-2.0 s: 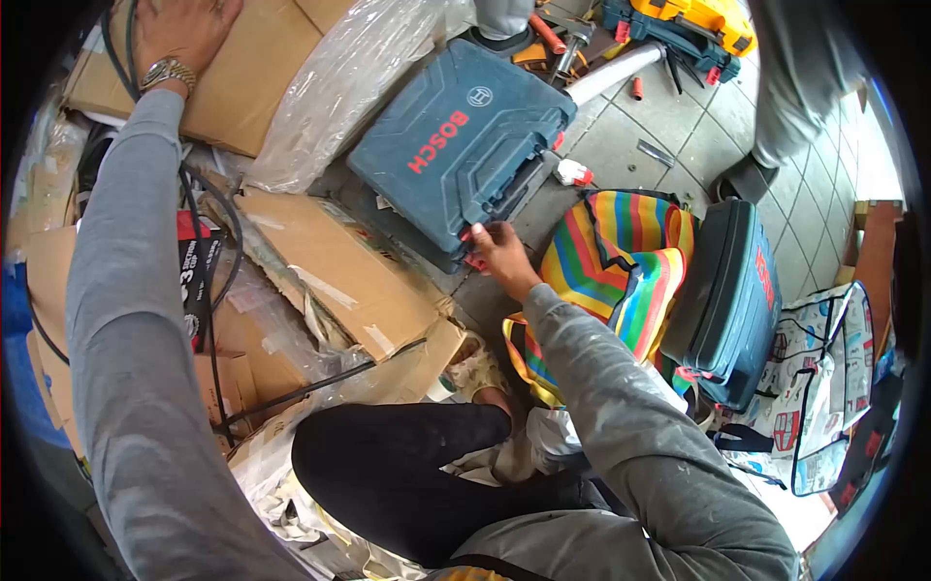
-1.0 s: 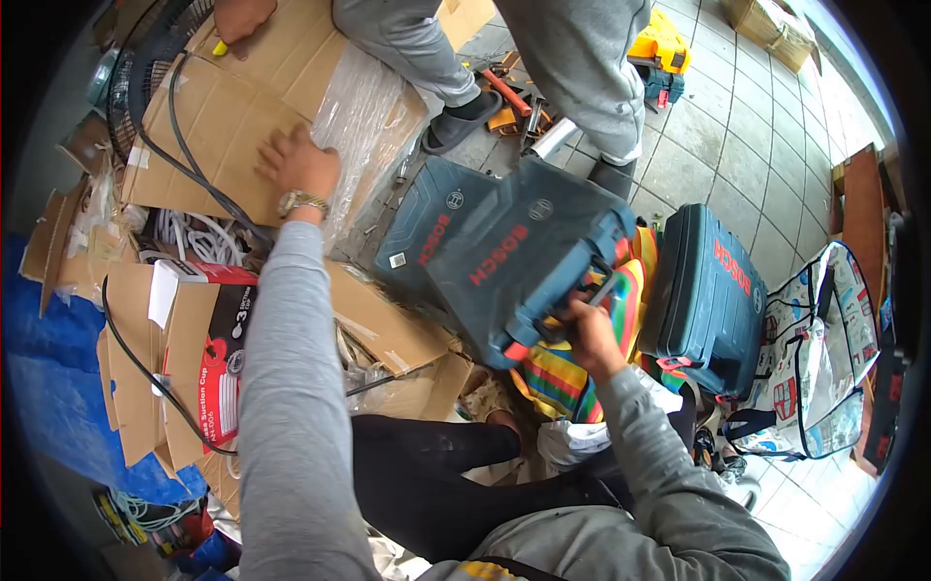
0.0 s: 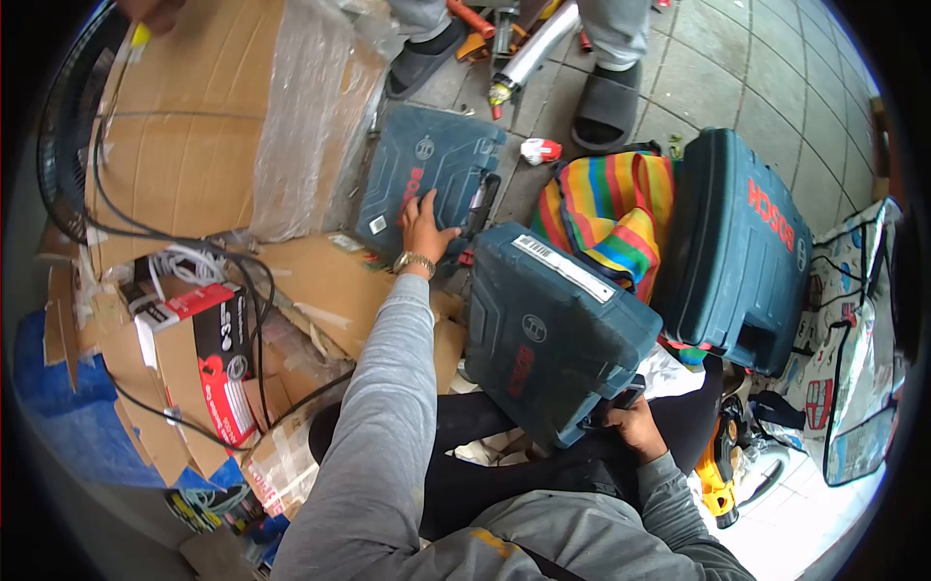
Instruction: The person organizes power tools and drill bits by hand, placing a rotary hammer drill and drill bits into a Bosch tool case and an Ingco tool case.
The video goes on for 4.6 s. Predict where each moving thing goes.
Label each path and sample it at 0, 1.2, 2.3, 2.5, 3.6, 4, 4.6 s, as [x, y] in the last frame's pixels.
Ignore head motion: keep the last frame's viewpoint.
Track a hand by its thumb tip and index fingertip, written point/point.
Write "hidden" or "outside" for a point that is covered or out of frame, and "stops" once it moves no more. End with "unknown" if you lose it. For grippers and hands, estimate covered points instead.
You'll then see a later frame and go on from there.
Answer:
flat blue Bosch case with black handle: [556, 337] [550, 341] [546, 358] [539, 368] [388, 190] [364, 281] [364, 281]
flat blue Bosch case with square sticker: [432, 177] [412, 176] [408, 192] [391, 222] hidden hidden hidden
left hand: [452, 230]/[433, 192] [420, 237]/[395, 195] [357, 233]/[325, 195] [344, 268]/[317, 222] [241, 306]/[232, 280] [280, 296]/[274, 264] [329, 296]/[326, 267]
right hand: [607, 419]/[608, 411] [607, 417]/[606, 393] [602, 410]/[603, 389] [597, 409]/[592, 376] [467, 194]/[472, 190] [640, 334]/[625, 324] [769, 298]/[765, 297]

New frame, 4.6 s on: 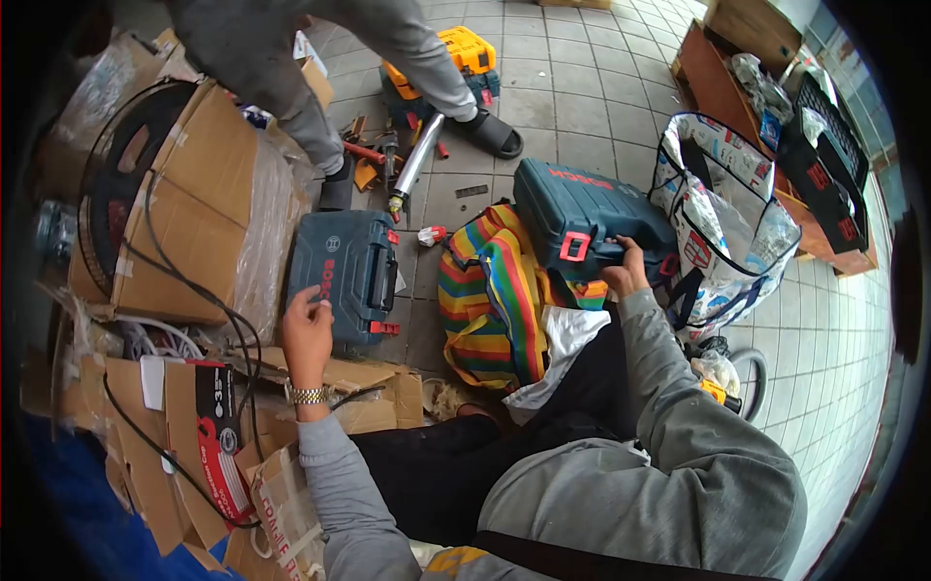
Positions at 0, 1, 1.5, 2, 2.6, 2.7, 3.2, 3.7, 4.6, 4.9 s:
ribbed dark blue Bosch case with red latches: [594, 221] [346, 204] [320, 268] stops
left hand: [324, 302]/[318, 288] [221, 320]/[235, 299] [276, 311]/[272, 300] [290, 311]/[281, 303] [311, 294]/[289, 285] stops
right hand: [618, 234]/[615, 236] [328, 160]/[315, 180] [349, 282]/[374, 286] [348, 291]/[369, 295] [349, 287]/[362, 297] [348, 288]/[363, 298] [354, 318]/[371, 322] [353, 343]/[356, 344] [394, 226]/[386, 235] [390, 226]/[380, 232]

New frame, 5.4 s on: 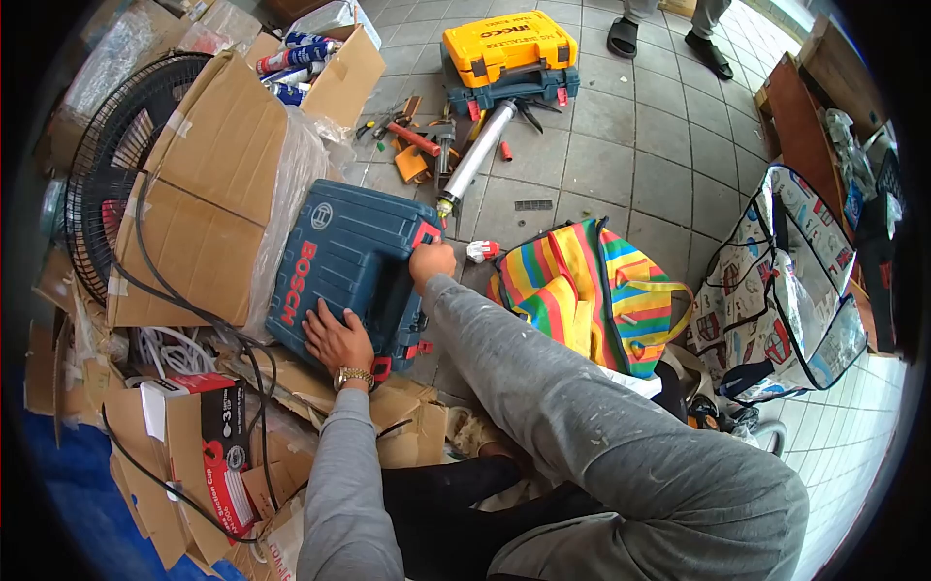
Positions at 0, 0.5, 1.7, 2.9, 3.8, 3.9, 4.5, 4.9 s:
ribbed dark blue Bosch case with red latches: [354, 276] [394, 283] stops
yellow Ingco tool case: [509, 46] [509, 46] [490, 51] [324, 225] [313, 247] [319, 251] [321, 267] [321, 267]
large teal Bosch drill case: [512, 89] [512, 89] [512, 89] [501, 58] [556, 107] [587, 155] [661, 412] [659, 428]
left hand: [346, 317]/[318, 306] [347, 216]/[320, 211] [363, 193]/[334, 181] [336, 193]/[306, 185] [338, 193]/[304, 188] [337, 191]/[304, 188] [513, 420]/[502, 389] [555, 486]/[527, 463]
right hand: [435, 241]/[433, 251] [493, 170]/[493, 178] [531, 82]/[525, 73] [505, 98]/[503, 87] [570, 145]/[570, 135] [591, 193]/[590, 184] [626, 484]/[630, 470] [629, 488]/[637, 466]

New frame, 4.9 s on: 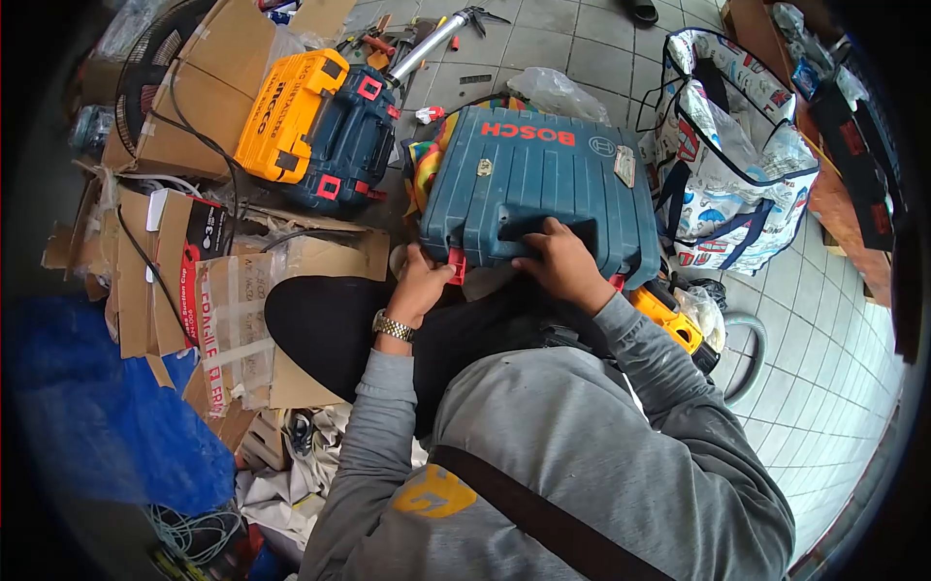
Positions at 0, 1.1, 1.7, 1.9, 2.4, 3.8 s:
large teal Bosch drill case: [541, 196] [545, 171] [547, 151] [548, 143] [549, 136] [547, 119]
left hand: [447, 261]/[427, 244] [461, 268]/[443, 258] [457, 275]/[447, 267] [460, 275]/[442, 263] [458, 286]/[449, 280] [455, 283]/[454, 273]
right hand: [519, 264]/[528, 243] [539, 18]/[555, 26] [541, 1]/[555, 10] outside/[556, 2] outside outside

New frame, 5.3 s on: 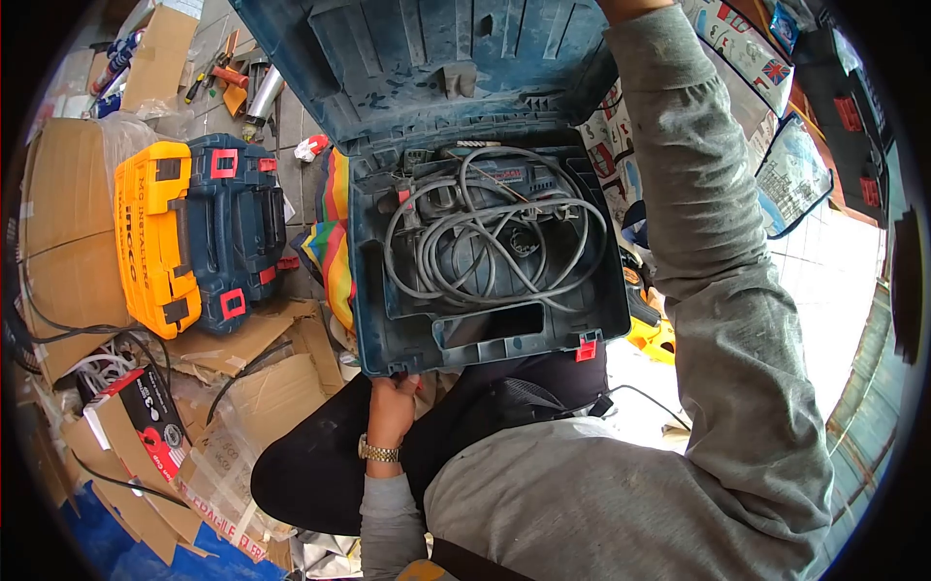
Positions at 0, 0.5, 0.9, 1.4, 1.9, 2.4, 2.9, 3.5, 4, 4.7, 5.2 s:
large teal Bosch drill case: hidden hidden hidden [496, 258] [482, 216] [484, 226] [485, 233] [487, 228] [486, 225] [486, 220] [486, 217]
small round black hole saw set: [522, 238] [522, 238] [522, 238] [522, 238] [524, 235] [587, 244] [702, 259] [701, 286] [631, 240] [640, 208] [666, 220]

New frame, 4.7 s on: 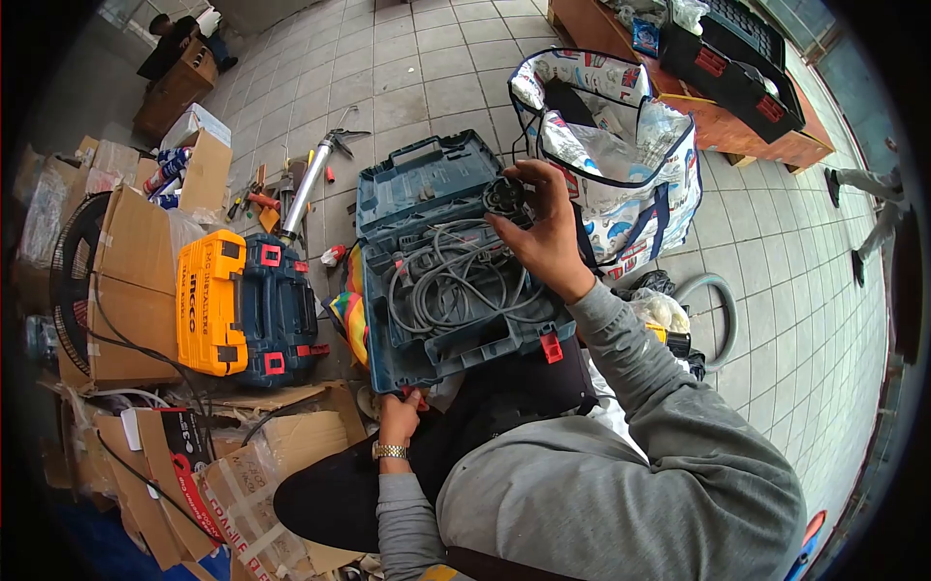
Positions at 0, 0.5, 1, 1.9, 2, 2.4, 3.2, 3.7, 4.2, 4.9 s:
small round black hole saw set: [505, 198] [516, 194] [572, 78] [564, 87] hidden hidden hidden hidden hidden hidden
rotary hammer drill with coiled grey cord: [460, 273] [460, 273] [460, 273] [460, 273] [460, 273] [460, 273] [460, 273] [466, 272] [469, 260] [422, 202]
left hand: [416, 389]/[408, 395] [417, 389]/[411, 398] [417, 392]/[423, 399] [419, 393]/[425, 399] [419, 393]/[423, 399] [419, 397]/[421, 402] [372, 341]/[344, 326] [511, 312]/[502, 284] [510, 286]/[506, 280] [404, 136]/[393, 140]
right hand: [493, 216]/[518, 164] [501, 213]/[534, 159] [557, 86]/[554, 70] [560, 88]/[559, 80] [526, 74]/[519, 62] [425, 245]/[416, 230] [527, 256]/[534, 239] [561, 257]/[560, 246] [576, 237]/[567, 240] [544, 252]/[555, 240]

